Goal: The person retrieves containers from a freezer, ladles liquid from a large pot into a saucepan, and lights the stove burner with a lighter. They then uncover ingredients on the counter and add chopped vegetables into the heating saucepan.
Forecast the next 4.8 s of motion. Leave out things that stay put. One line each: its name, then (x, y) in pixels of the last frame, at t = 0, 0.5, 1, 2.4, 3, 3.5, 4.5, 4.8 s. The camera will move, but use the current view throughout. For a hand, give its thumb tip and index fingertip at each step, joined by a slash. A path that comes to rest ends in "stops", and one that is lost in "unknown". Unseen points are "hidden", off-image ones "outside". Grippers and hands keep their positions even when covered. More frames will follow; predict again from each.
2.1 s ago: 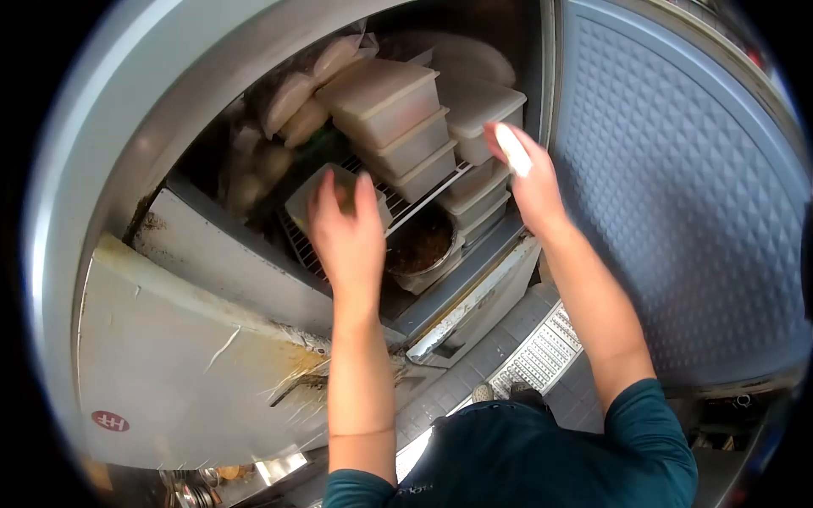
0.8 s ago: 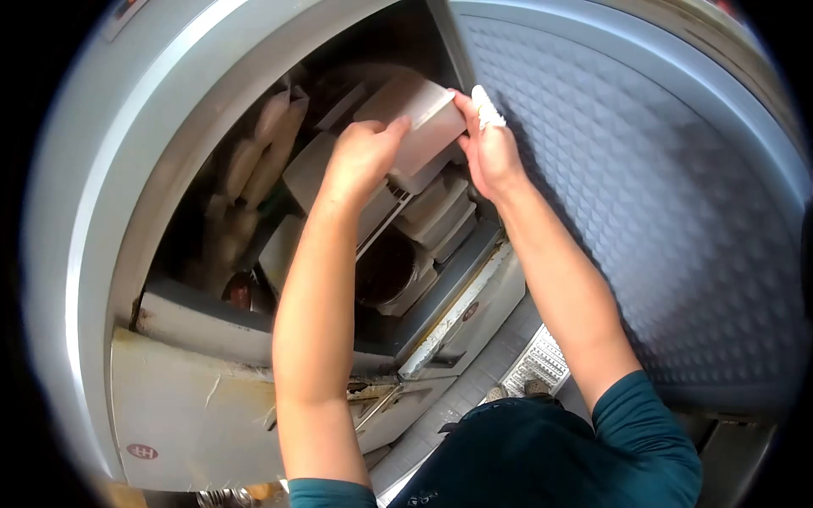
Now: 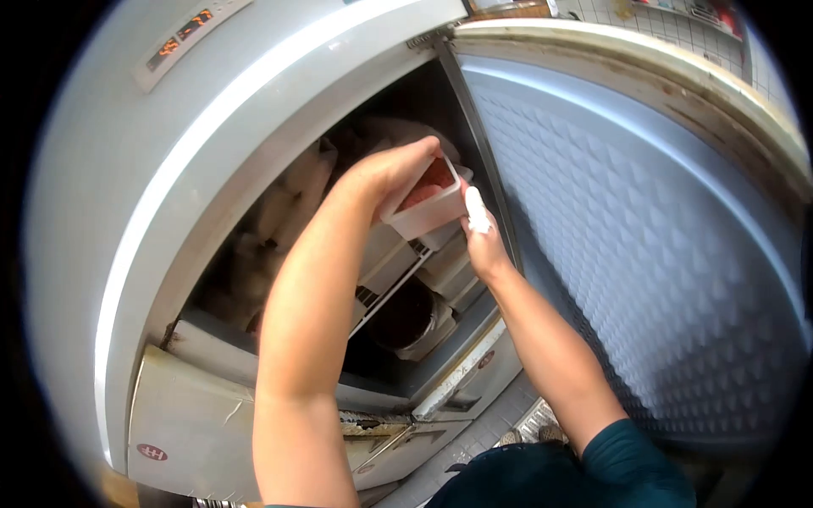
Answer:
lidded plastic container with pink contents: (426, 199) (420, 198) (405, 197) (325, 234) (338, 246) (366, 270) (490, 426) (500, 439)
stack of translucent lidded containers: (385, 258) (385, 258) (385, 258) (365, 269) (381, 292) (397, 332) (485, 365) (494, 382)
left hand: (445, 154)/(448, 178) (449, 155)/(446, 182) (422, 154)/(399, 174) (284, 248)/(313, 236) (294, 282)/(331, 263) (299, 299)/(336, 279) (446, 431)/(464, 414) (455, 441)/(470, 424)
right hand: (470, 198)/(458, 180) (470, 189)/(454, 175) (441, 158)/(431, 140) (383, 217)/(387, 206) (421, 232)/(412, 246) (399, 257)/(389, 261) (498, 396)/(485, 397) (503, 404)/(492, 406)

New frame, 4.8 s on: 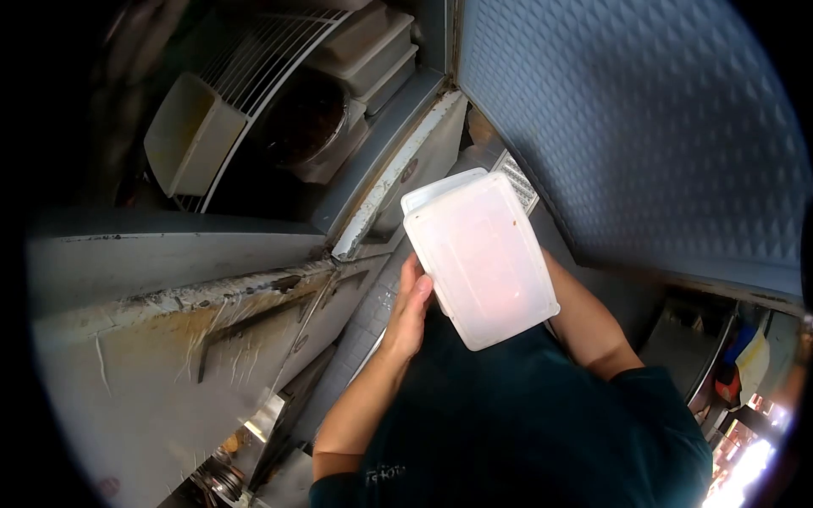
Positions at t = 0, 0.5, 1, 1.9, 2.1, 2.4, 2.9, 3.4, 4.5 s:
lidded plastic container with pink contents: (481, 260) (520, 263) (520, 278) (520, 306) (517, 313) (522, 324) (546, 349) (583, 338) (609, 358)
stack of translucent lidded containers: (442, 188) (452, 245) (466, 215) (446, 257) (447, 273) (455, 290) (478, 300) (524, 317) (549, 360)
open plastic tub of chopped yellow vegetables: (193, 135) (193, 135) (193, 135) (193, 135) (193, 135) (193, 123) (341, 162) (600, 422) (602, 396)
freezer door with blue quilted lining: (629, 133) (629, 133) (629, 133) (629, 133) (629, 133) (629, 133) (629, 133) (629, 133) (517, 157)
left hand: (425, 275)/(427, 248) (412, 258)/(383, 229) (514, 242)/(488, 166) (464, 311)/(448, 301) (437, 315)/(421, 291) (239, 147)/(198, 133) (384, 355)/(380, 350) (586, 460)/(598, 453) (600, 411)/(615, 394)
right hand: (468, 213)/(447, 219) (495, 232)/(478, 240) (483, 235)/(470, 245) (470, 238)/(472, 252) (454, 241)/(463, 253) (464, 252)/(469, 271) (533, 285)/(526, 283) (572, 318)/(565, 311) (577, 349)/(568, 354)

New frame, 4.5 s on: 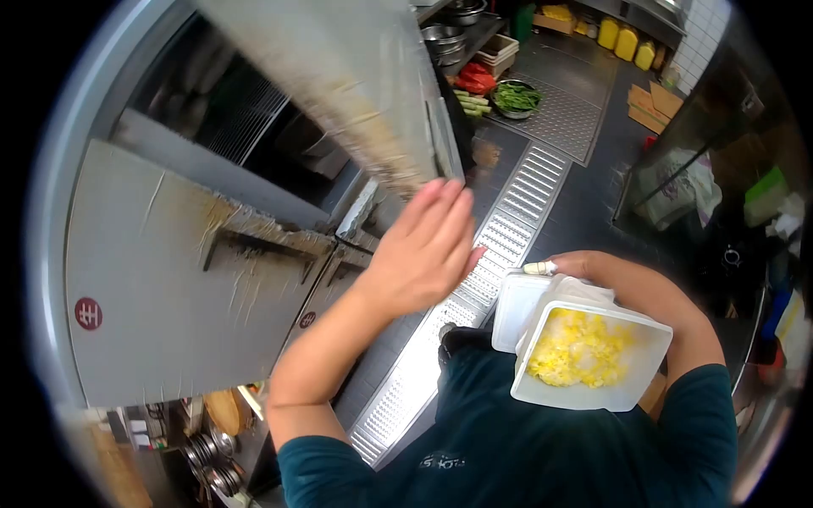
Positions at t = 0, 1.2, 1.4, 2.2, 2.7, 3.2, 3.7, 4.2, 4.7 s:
lidded plastic container with pink contents: (574, 292) outside outside outside hidden hidden hidden hidden hidden
stack of translucent lidded containers: (514, 309) outside outside hidden hidden hidden hidden hidden hidden
open plastic tub of chopped yellow vegetables: (589, 356) outside outside outside hidden hidden hidden hidden hidden
left hand: (476, 250)/(472, 215) outside unknown
right hand: (527, 277)/(527, 294) outside outside outside outside unknown

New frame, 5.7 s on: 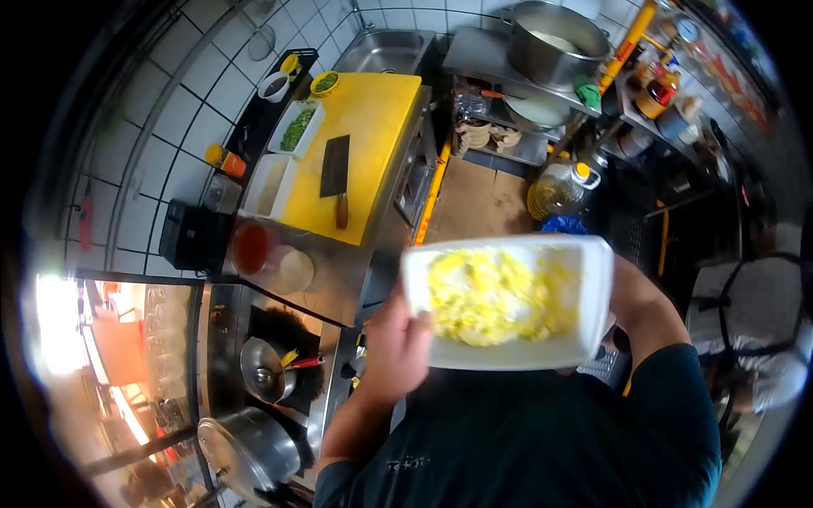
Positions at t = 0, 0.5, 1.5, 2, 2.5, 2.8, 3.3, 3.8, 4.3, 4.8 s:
lidded plastic container with pink contents: (509, 332) (536, 159) (462, 70) (426, 84) (336, 128) (323, 149) (309, 160) stops
stack of translucent lidded containers: (455, 316) (480, 200) (446, 145) (416, 161) (341, 188) (339, 208) (339, 229) stops
open plastic tub of chopped yellow vegetables: (506, 302) (372, 124) (364, 94) stops
cleaver with wooden handle: (335, 171) (335, 171) (339, 184) (275, 278) stops
open white tub with beige contents: (269, 185) (269, 185) (269, 185) (269, 185) (269, 185) (269, 185) (269, 185) (272, 189) (278, 198) (253, 199)
left hand: (426, 319)/(422, 289) (353, 153)/(357, 158) (372, 203)/(353, 192) (315, 274)/(295, 277) (308, 147)/(294, 175) (297, 175)/(290, 198) (302, 184)/(298, 205) (266, 205)/(256, 202) (278, 214)/(279, 219) (257, 216)/(254, 223)
right hand: (489, 254)/(489, 266) (475, 119)/(479, 138) (398, 75)/(410, 90) (362, 106)/(377, 119) (312, 156)/(329, 164) (300, 164)/(316, 171) (258, 136)/(267, 155) (327, 90)/(327, 96) (365, 73)/(367, 75) (372, 70)/(368, 65)

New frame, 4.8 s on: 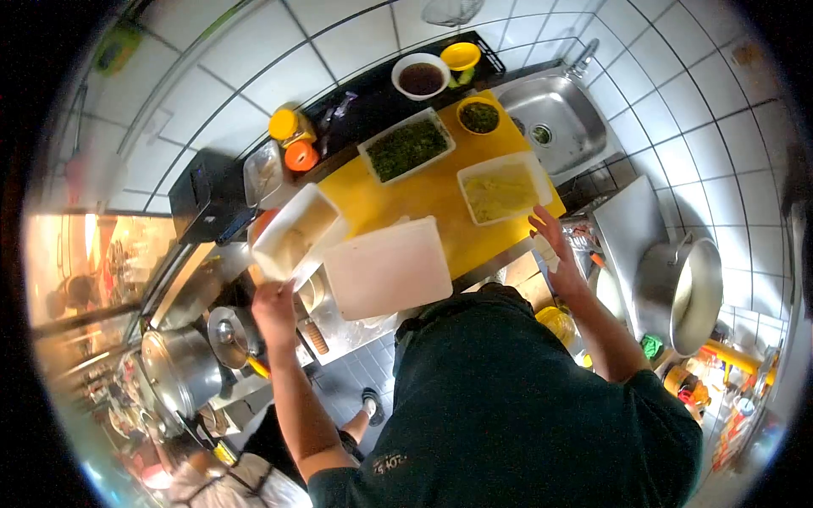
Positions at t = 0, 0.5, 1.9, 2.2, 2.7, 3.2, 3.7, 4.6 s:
open white tub with beige contents: (300, 234) (268, 246) (644, 208) stops
steel saucepan with red handle: (232, 337) (232, 337) (232, 337) (232, 337) (232, 337) (230, 336) (147, 335) (565, 365)
ladle with yellow handle: (243, 352) (243, 352) (243, 352) (243, 352) (243, 352) (233, 353) (187, 399) (555, 381)
left hand: (293, 284)/(286, 288) (250, 319)/(246, 328) (639, 218)/(639, 184) (473, 312)/(463, 304) (259, 389)/(245, 395) (246, 378)/(237, 373) (245, 445)/(213, 436) (576, 326)/(591, 312)
right hand: (534, 242)/(538, 209) (584, 259)/(584, 235) (619, 300)/(617, 284) (551, 272)/(531, 251) (383, 371)/(373, 357) (261, 383)/(260, 373) (242, 439)/(238, 413) (545, 415)/(542, 411)

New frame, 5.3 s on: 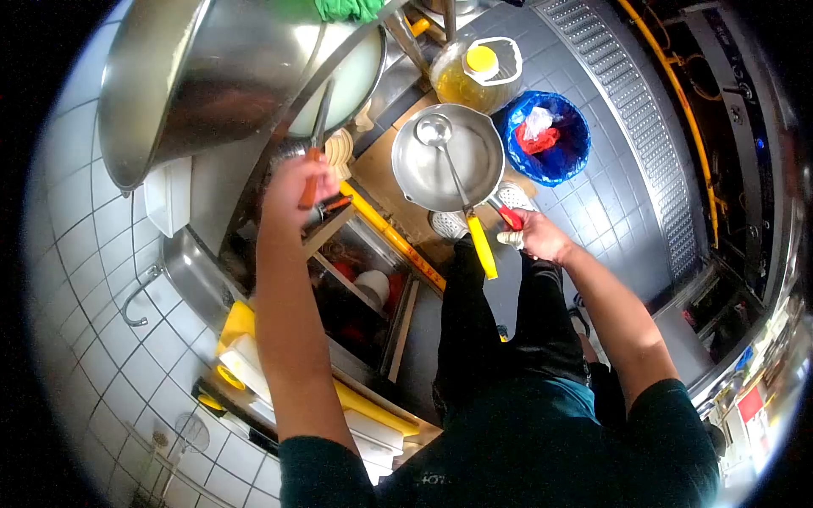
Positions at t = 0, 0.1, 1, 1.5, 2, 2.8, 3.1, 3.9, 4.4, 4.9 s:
steel saucepan with red handle: (447, 157) (441, 150) (415, 131) (420, 131) (422, 130) (417, 129) (418, 129) (416, 132) (424, 133) (446, 166)
ladle with yellow handle: (460, 193) (453, 185) (429, 164) (434, 170) (437, 166) (435, 164) (434, 162) (433, 165) (440, 171) (442, 235)
long steel ladle with wooden handle: (319, 133) (316, 136) (327, 199) (367, 215) (361, 204) (334, 186) (356, 212) (342, 194) (323, 170) (239, 198)
left hand: (325, 161)/(326, 156) (320, 193)/(319, 189) (340, 282)/(342, 261) (382, 317)/(379, 306) (363, 305)/(342, 278) (344, 265)/(343, 241) (369, 314)/(361, 285) (364, 273)/(358, 257) (344, 260)/(324, 235) (372, 298)/(380, 248)
right hand: (500, 238)/(502, 230) (493, 230)/(495, 221) (473, 200)/(483, 194) (476, 200)/(484, 197) (479, 202)/(491, 198) (495, 201)/(487, 194) (483, 198)/(484, 190) (483, 199)/(486, 194) (483, 213)/(485, 202) (467, 347)/(481, 328)

